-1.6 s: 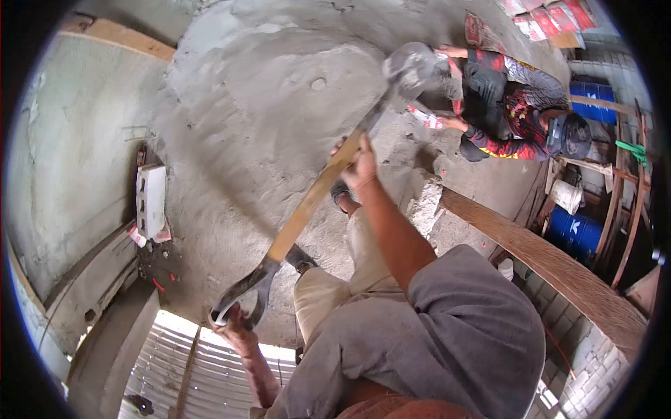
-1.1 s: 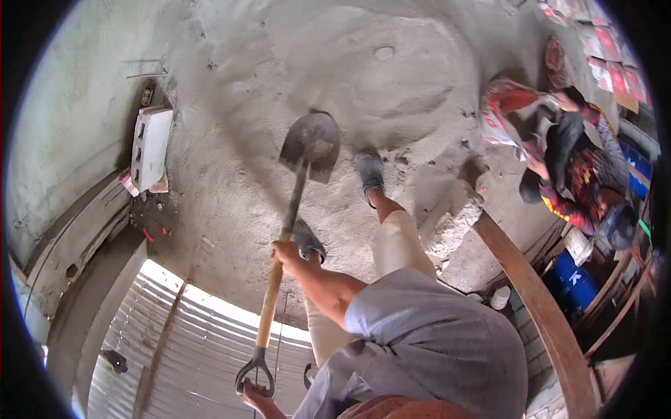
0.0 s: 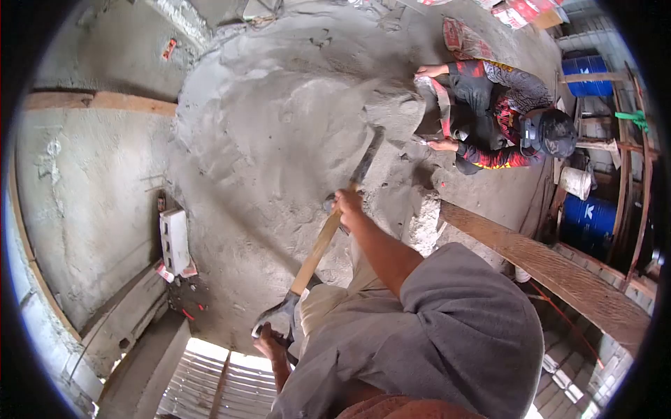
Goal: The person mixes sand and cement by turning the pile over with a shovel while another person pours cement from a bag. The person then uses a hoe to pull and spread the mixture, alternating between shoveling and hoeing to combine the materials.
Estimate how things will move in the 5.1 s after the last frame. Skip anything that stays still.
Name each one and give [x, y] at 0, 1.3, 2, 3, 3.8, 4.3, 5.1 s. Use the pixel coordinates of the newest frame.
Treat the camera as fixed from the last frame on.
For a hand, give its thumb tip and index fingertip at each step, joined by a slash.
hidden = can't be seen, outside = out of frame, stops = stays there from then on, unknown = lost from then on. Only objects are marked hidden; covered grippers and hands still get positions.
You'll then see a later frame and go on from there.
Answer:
shovel with wooden shaft and black D-grip: [331, 225] [300, 396] [390, 400] [388, 413] [394, 380] [398, 373] [371, 362]
left hand: [268, 323]/[268, 327] [299, 396]/[288, 395] [412, 381]/[410, 377] outside outside outside/[390, 412] [359, 367]/[348, 358]
right hand: [336, 187]/[340, 188] [315, 341]/[317, 330] outside/[392, 405] [389, 414]/[386, 399] [427, 389]/[434, 365] [442, 376]/[448, 360] [392, 375]/[397, 355]

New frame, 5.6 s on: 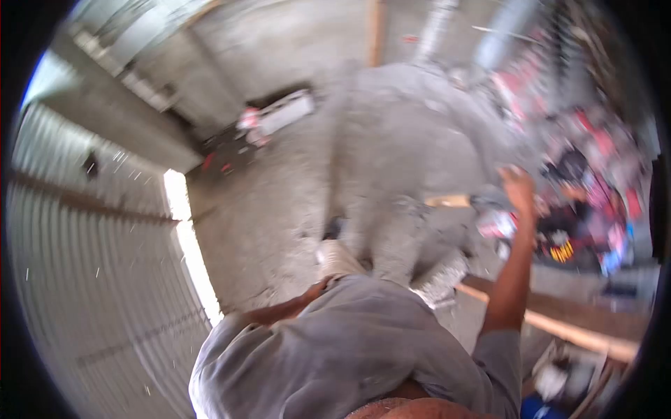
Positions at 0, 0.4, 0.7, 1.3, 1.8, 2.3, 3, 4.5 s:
shovel with wooden shaft and black D-grip: [449, 201] [464, 204] [456, 203] [432, 196] [421, 192] [415, 197] [395, 208] [407, 213]
left hand: [331, 285]/[332, 274] [331, 282]/[332, 271] [329, 287]/[330, 274] [323, 297]/[327, 284] [305, 307]/[307, 295] [280, 320]/[283, 311] [271, 319]/[276, 312] [270, 321]/[277, 317]
right hand: [501, 166]/[505, 166] [506, 172]/[510, 175] [503, 170]/[509, 170] [482, 141]/[481, 142] [468, 127]/[469, 128] [463, 129]/[470, 132] [434, 138]/[444, 139] [464, 154]/[477, 157]

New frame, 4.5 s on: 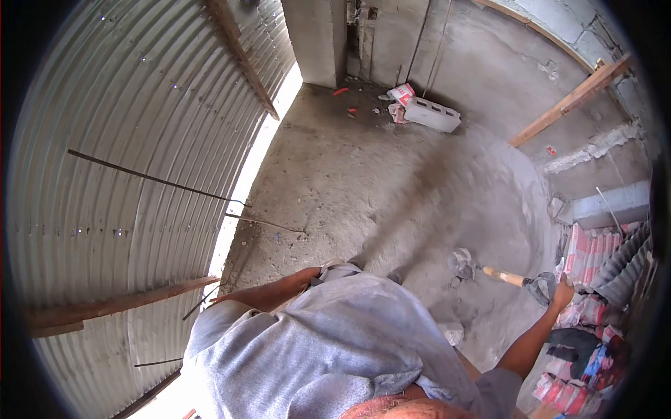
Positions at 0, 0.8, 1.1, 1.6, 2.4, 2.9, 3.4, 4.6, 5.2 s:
shovel with wooden shaft and black D-grip: [504, 277] [507, 277] [508, 276] [507, 275] [497, 256] [469, 220] [460, 211] [478, 219] [479, 220]
left hand: [330, 272]/[336, 273] [331, 274]/[337, 276] [334, 273]/[340, 276] [332, 271]/[337, 276] [325, 287]/[331, 285] [326, 336]/[325, 326] [321, 329]/[328, 327] [332, 330]/[331, 321] [331, 332]/[332, 325]
right hand: [565, 271]/[565, 278] [568, 273]/[569, 280] [569, 269]/[569, 276] [568, 270]/[568, 277] [551, 223]/[555, 230] [475, 151]/[479, 150] [461, 142]/[465, 141] [500, 149]/[501, 154] [499, 151]/[500, 154]

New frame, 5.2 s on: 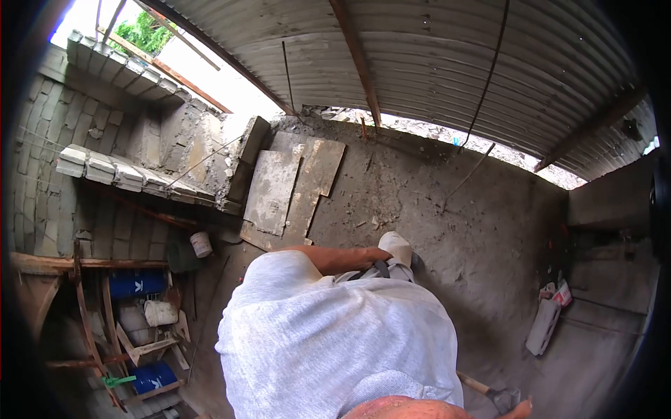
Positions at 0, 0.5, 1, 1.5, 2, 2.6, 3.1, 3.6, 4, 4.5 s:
shovel with wooden shaft and black D-grip: [474, 384] [477, 385] [479, 386] [466, 396] outside outside outside outside outside outside
left hand: [390, 262]/[396, 262] [392, 261]/[393, 265] [393, 262]/[395, 265] [400, 265]/[406, 263] [430, 261]/[426, 263] [443, 263]/[437, 264] [495, 304]/[486, 300] unknown
right hand: [532, 393]/[528, 394] [532, 383]/[528, 386] [531, 390]/[528, 393] outside outside outside outside outside outside outside

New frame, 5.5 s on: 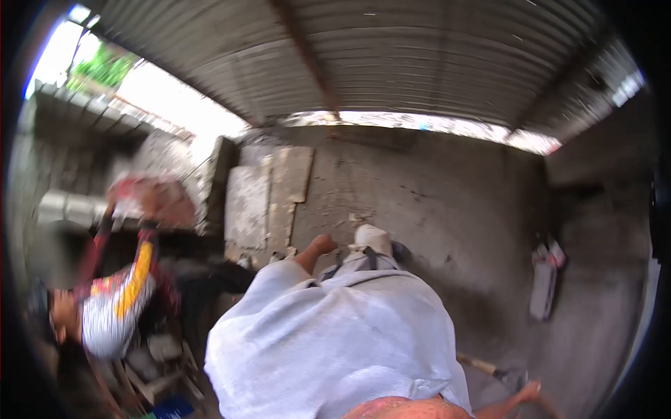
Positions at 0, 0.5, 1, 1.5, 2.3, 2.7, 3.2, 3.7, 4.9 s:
shovel with wooden shaft and black D-grip: [480, 366] [451, 393] [433, 406] [431, 406] [441, 402] [444, 400] [455, 396] [456, 395] outside
left hand: [332, 244]/[330, 243] [389, 215]/[389, 213] [413, 236]/[412, 231] [412, 234]/[409, 227] [402, 228]/[402, 227] [396, 231]/[395, 230] [387, 231]/[387, 231] [389, 230]/[389, 231] [468, 303]/[464, 298]
right hand: [535, 377]/[539, 376] outside outside outside outside outside outside outside outside

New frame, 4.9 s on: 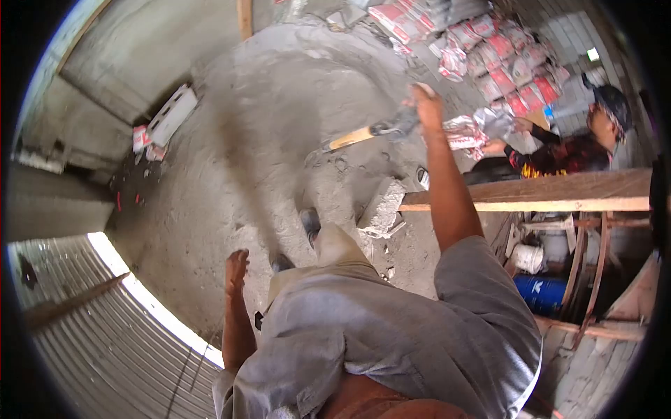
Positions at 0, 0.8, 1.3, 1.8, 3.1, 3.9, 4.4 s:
shovel with wooden shaft and black D-grip: [352, 137] [345, 103] [306, 96] [265, 171] [360, 129] [316, 145] [325, 135]
left hand: [245, 251]/[246, 249] [351, 61]/[344, 66] [276, 69]/[274, 73] [177, 192]/[172, 199] [287, 156]/[286, 161] [245, 177]/[239, 180] [283, 166]/[281, 170]
right hand: [411, 84]/[409, 83] [341, 110]/[332, 125] [307, 105]/[297, 110] [266, 171]/[267, 173] [367, 118]/[368, 120] [318, 137]/[318, 140] [323, 128]/[324, 131]

